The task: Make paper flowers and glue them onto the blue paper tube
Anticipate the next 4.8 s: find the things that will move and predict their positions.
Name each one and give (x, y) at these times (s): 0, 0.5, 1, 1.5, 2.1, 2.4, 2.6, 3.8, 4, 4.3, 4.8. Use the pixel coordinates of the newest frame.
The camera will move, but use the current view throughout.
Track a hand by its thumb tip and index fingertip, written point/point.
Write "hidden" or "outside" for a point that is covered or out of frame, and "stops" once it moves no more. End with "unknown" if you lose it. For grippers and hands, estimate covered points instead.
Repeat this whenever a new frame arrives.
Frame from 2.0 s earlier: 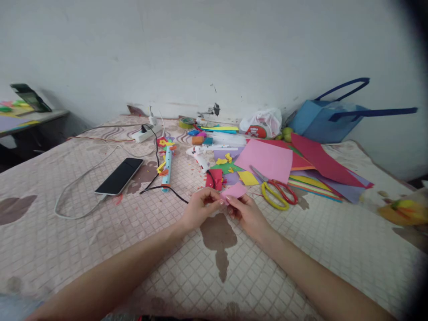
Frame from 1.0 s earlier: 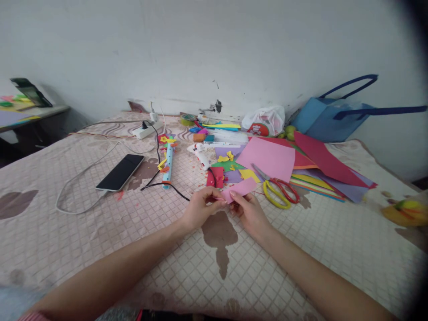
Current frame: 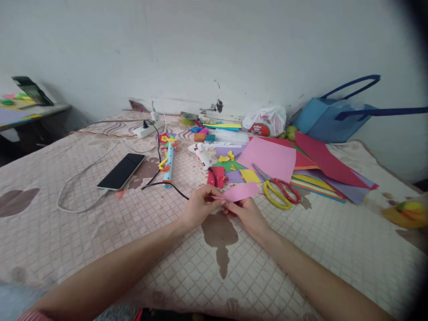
pink paper strip: (239, 192) (239, 191) (235, 193) (236, 190) (230, 194) (235, 206) (241, 212) (239, 217) stops
left hand: (226, 202)/(222, 201) (225, 197)/(219, 190) (225, 197)/(218, 189) (225, 196)/(221, 193) (224, 194)/(219, 197) (229, 203)/(223, 204) (230, 205)/(224, 206) (228, 198)/(226, 208) (232, 202)/(229, 209) (231, 206)/(227, 210) (232, 207)/(227, 210)
right hand: (223, 201)/(222, 201) (226, 198)/(222, 199) (223, 201)/(219, 200) (227, 197)/(225, 200) (236, 210)/(239, 217) (239, 193)/(234, 191) (238, 196)/(236, 204) (234, 207)/(238, 212) (234, 206)/(239, 212) (233, 200)/(242, 212) (231, 207)/(237, 213)

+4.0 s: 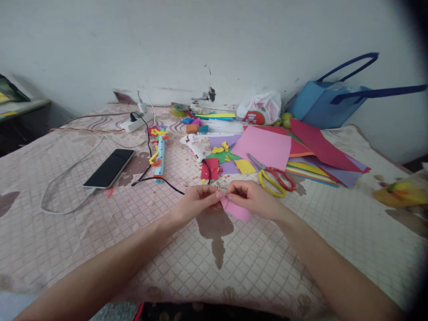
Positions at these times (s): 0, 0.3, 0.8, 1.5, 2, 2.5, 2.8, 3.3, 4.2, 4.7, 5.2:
left hand: (225, 194)/(223, 201) (225, 198)/(221, 201) (225, 198)/(221, 202) (217, 183)/(222, 198) (227, 200)/(223, 204) (226, 201)/(220, 206) (225, 199)/(220, 204) (227, 200)/(221, 209) (229, 205)/(224, 209) (224, 193)/(217, 204) (223, 192)/(219, 203)

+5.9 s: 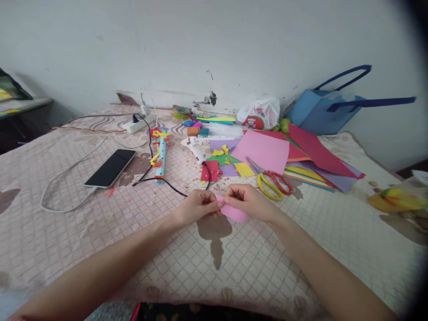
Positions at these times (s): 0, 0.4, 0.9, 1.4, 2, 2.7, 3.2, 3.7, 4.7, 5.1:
pink paper strip: (233, 212) (233, 213) (232, 193) (233, 184) (221, 180) (221, 180) (222, 181) stops
scissors with red and yellow handles: (268, 180) (268, 180) (268, 180) (268, 180) (267, 179) (277, 170) (249, 180) (268, 182) (253, 231) (249, 229)
left hand: (228, 206)/(220, 211) (227, 209)/(221, 211) (216, 187)/(211, 192) (218, 187)/(214, 192) (209, 181)/(206, 184) (210, 181)/(207, 185) (212, 184)/(208, 187) stops
right hand: (225, 201)/(231, 205) (224, 203)/(231, 207) (240, 181)/(240, 178) (219, 191)/(219, 192) (265, 182)/(272, 178) (268, 178)/(274, 175) (249, 184)/(248, 175) (261, 183)/(257, 185) (248, 232)/(248, 241) (244, 225)/(244, 238)

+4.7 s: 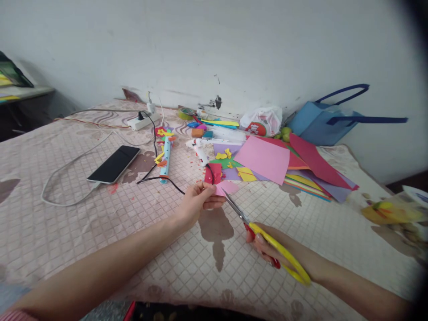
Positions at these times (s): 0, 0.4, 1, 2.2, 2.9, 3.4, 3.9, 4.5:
scissors with red and yellow handles: (259, 235) (255, 233) (251, 230) (249, 230) (248, 228) (247, 227) (246, 227) (264, 225)
left hand: (218, 186)/(214, 191) (216, 186)/(214, 190) (217, 185)/(213, 190) (216, 185)/(213, 190) (218, 187)/(215, 193) (218, 188)/(216, 193) (217, 188)/(215, 193) (206, 178)/(204, 181)
right hand: (251, 236)/(250, 244) (247, 229)/(245, 241) (245, 229)/(247, 241) (237, 231)/(250, 243) (242, 224)/(246, 240) (237, 224)/(245, 240) (238, 224)/(246, 241) (257, 235)/(258, 223)

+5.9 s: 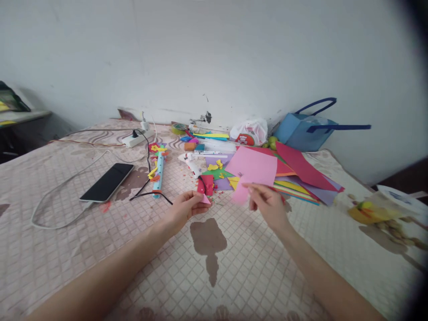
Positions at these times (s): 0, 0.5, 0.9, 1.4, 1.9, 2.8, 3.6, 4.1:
pink paper strip: (241, 192) (222, 176) stops
small folded pink paper piece: (205, 200) (210, 206) (213, 208) (214, 207) (213, 207) (213, 205) stops
left hand: (206, 194)/(203, 199) (213, 202)/(207, 207) (215, 205)/(212, 207) (214, 206)/(211, 211) (213, 203)/(210, 207) (206, 212)/(213, 204) (213, 204)/(209, 205) (213, 204)/(210, 206)
right hand: (249, 188)/(243, 185) (241, 180)/(239, 181) (212, 208)/(215, 212) (214, 207)/(217, 212) (215, 209)/(219, 214) (223, 204)/(214, 200) (216, 204)/(217, 206) (215, 204)/(216, 206)

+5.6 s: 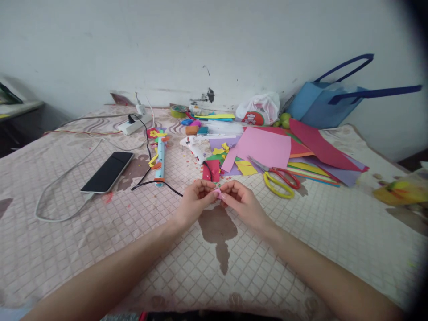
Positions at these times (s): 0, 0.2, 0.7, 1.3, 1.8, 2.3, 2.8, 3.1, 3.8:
small folded pink paper piece: (218, 193) (218, 194) (221, 196) (225, 208) (223, 198) stops
left hand: (221, 193)/(215, 189) (221, 193)/(216, 189) (222, 195)/(217, 190) (225, 206)/(224, 194) (225, 198)/(221, 200) (220, 189)/(221, 200) (227, 196)/(222, 203) (228, 200)/(223, 206) (232, 209)/(227, 214)
right hand: (221, 194)/(221, 192) (221, 194)/(222, 195) (222, 194)/(224, 198) (224, 203)/(228, 207) (226, 196)/(228, 201) (227, 195)/(230, 200) stops

